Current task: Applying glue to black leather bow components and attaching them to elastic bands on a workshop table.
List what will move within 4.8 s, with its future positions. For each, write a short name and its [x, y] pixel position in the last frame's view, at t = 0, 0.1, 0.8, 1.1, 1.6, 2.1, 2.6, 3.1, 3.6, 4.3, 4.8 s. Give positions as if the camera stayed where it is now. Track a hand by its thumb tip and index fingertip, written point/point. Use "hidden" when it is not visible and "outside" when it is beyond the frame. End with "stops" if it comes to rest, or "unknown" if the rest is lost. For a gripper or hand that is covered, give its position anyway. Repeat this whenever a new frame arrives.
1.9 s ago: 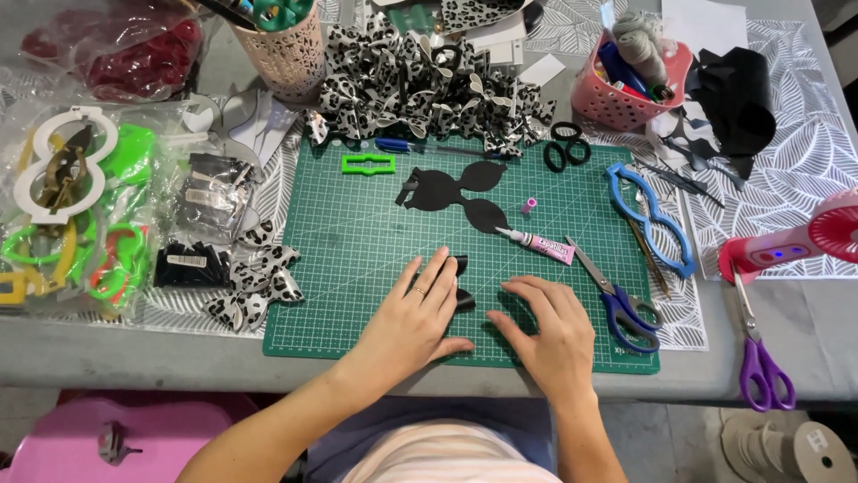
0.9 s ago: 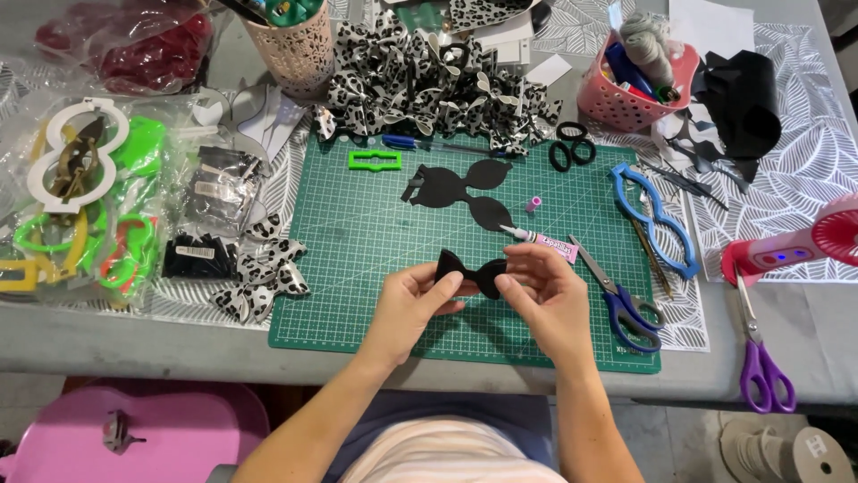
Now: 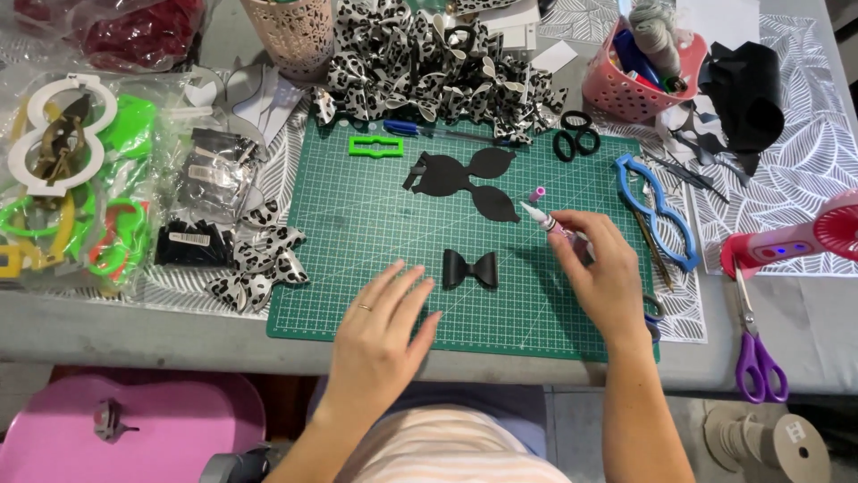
pink glue tube: [555, 229] [556, 231] [523, 249] [503, 256] [496, 256] [494, 256] [496, 257] [531, 233] [508, 255] [509, 228] [509, 228]
leopard-print bow: [240, 290] [240, 290] [240, 290] [240, 290] [240, 290] [240, 290] [240, 290] [240, 290] [240, 290] [262, 283] [415, 251]
leopard-print bow: [272, 262] [272, 262] [272, 262] [272, 262] [272, 262] [272, 262] [272, 262] [272, 262] [272, 262] [286, 267] [407, 239]
left hand: [439, 313]/[431, 284] [456, 324]/[447, 293] [521, 353]/[483, 269] [520, 352]/[482, 271] [520, 351]/[481, 270] [519, 350]/[481, 271] [518, 349]/[491, 273] [519, 348]/[493, 275] [398, 298]/[392, 291] [291, 283]/[266, 268] [424, 257]/[408, 216]
right hand: [552, 237]/[552, 223] [557, 238]/[553, 223] [550, 241]/[548, 240] [529, 245]/[527, 245] [522, 249]/[523, 248] [521, 251]/[523, 249] [528, 251]/[529, 250] [575, 240]/[572, 222] [561, 264]/[566, 237] [558, 279]/[560, 263] [526, 275]/[524, 267]

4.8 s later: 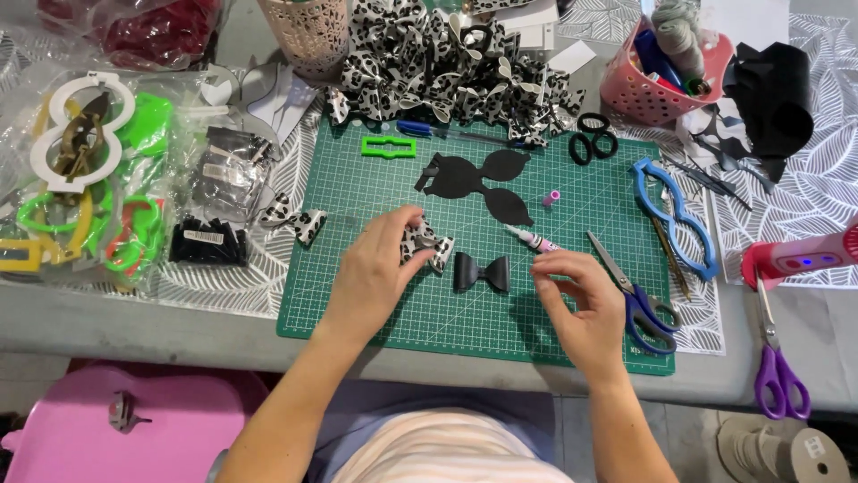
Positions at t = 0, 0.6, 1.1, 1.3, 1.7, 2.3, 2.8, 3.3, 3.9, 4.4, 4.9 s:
leopard-print bow: [428, 250] [524, 243] [498, 258] [495, 261] [487, 266] stops
left hand: [436, 256]/[422, 215] [431, 264]/[437, 230] [488, 252]/[471, 222] [484, 259]/[481, 258] [472, 260]/[467, 266] [471, 265]/[460, 268] [472, 266]/[461, 270] [473, 266]/[456, 275] [469, 257]/[466, 271] [474, 321]/[482, 273] [470, 318]/[483, 274]
right hand: [539, 277]/[538, 269] [546, 244]/[562, 221] [518, 263]/[531, 239] [514, 267]/[529, 242] [503, 268]/[513, 248] [499, 273]/[506, 255] [494, 273]/[505, 256] [494, 274]/[505, 256] [494, 271]/[495, 268] [498, 283]/[489, 272] [498, 288]/[492, 274]

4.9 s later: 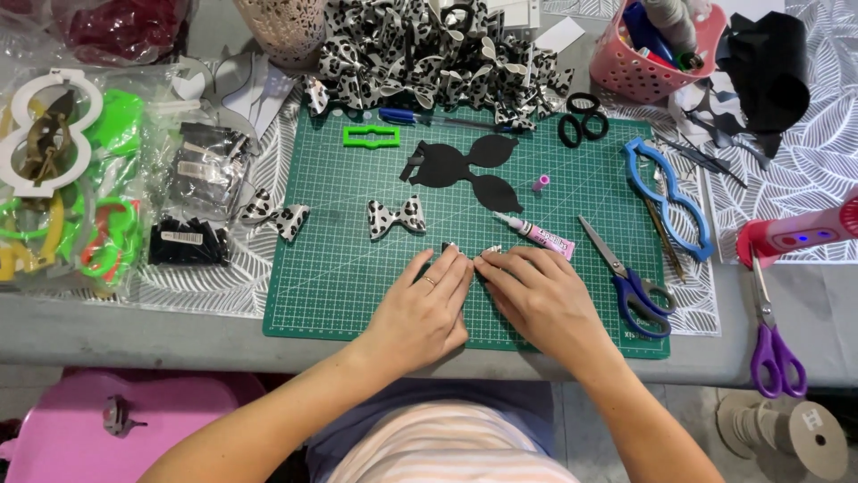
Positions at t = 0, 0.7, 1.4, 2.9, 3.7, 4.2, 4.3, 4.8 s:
left hand: [459, 312]/[472, 267] [457, 306]/[474, 267] [454, 300]/[469, 271] [452, 300]/[461, 275] [447, 303]/[463, 270] [454, 289]/[461, 271] [454, 291]/[460, 273] [451, 295]/[461, 273]

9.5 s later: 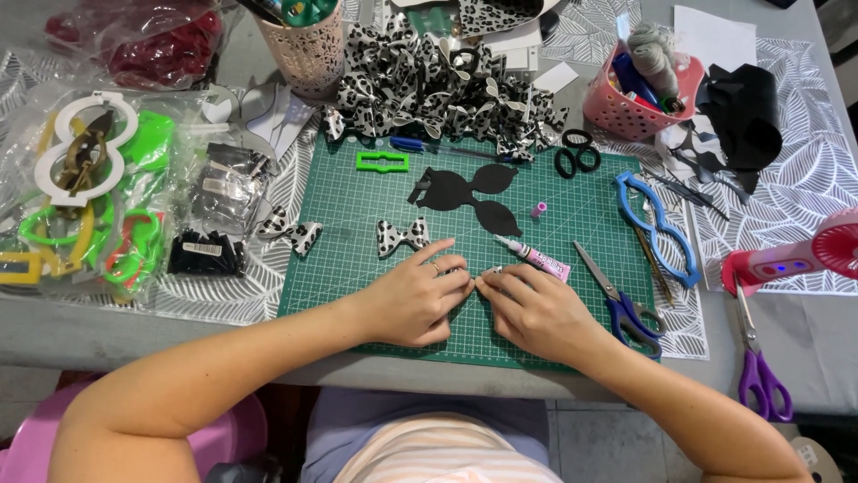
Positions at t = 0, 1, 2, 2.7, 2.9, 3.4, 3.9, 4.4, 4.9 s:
pink glue tube: [535, 258] [535, 258] [536, 258] [561, 269] [550, 273] [518, 274] [513, 273] [514, 274] [538, 271]
left hand: [446, 314]/[462, 291] [457, 298]/[471, 276] [472, 303]/[465, 264] [523, 380]/[492, 291] [525, 376]/[492, 287] stops
right hand: [490, 307]/[481, 290] [488, 299]/[477, 282] [527, 269]/[536, 248] [577, 270]/[594, 262] [582, 268]/[578, 265] [542, 265]/[541, 265] [536, 266]/[536, 265] [538, 268]/[539, 269] [577, 261]/[566, 264]

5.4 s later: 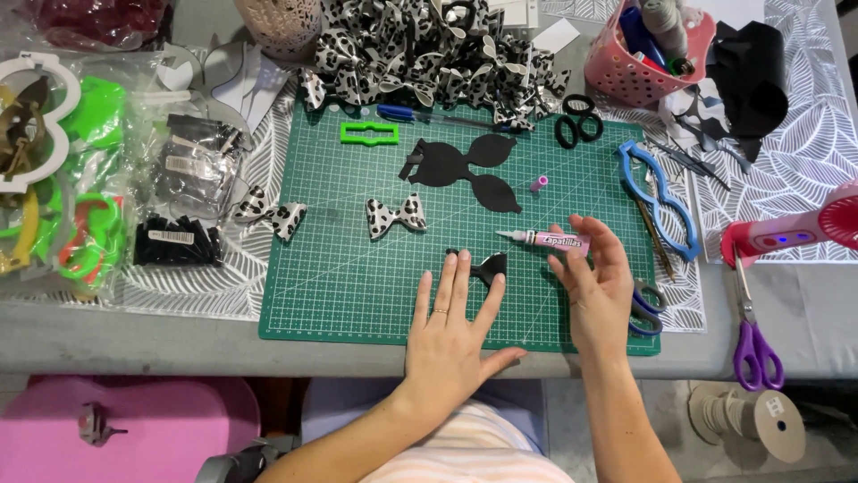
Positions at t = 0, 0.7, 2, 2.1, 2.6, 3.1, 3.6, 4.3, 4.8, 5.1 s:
black elastic band: [566, 131] [561, 125] [475, 264] [475, 264] [478, 267] [477, 264] [476, 268] stops
left hand: [530, 353]/[502, 273] [489, 263]/[479, 224] [466, 267]/[462, 256] [466, 267]/[462, 255] [454, 251]/[455, 261] [464, 259]/[471, 274] [465, 291]/[472, 272] [461, 295]/[470, 269] stops
right hand: [571, 250]/[581, 223] [569, 139]/[572, 137] [492, 275]/[498, 262] [491, 275]/[497, 261] [489, 276]/[497, 256] [484, 275]/[497, 251] [486, 279]/[492, 252] [431, 169]/[427, 162] [390, 166]/[392, 154] [386, 155]/[384, 157]

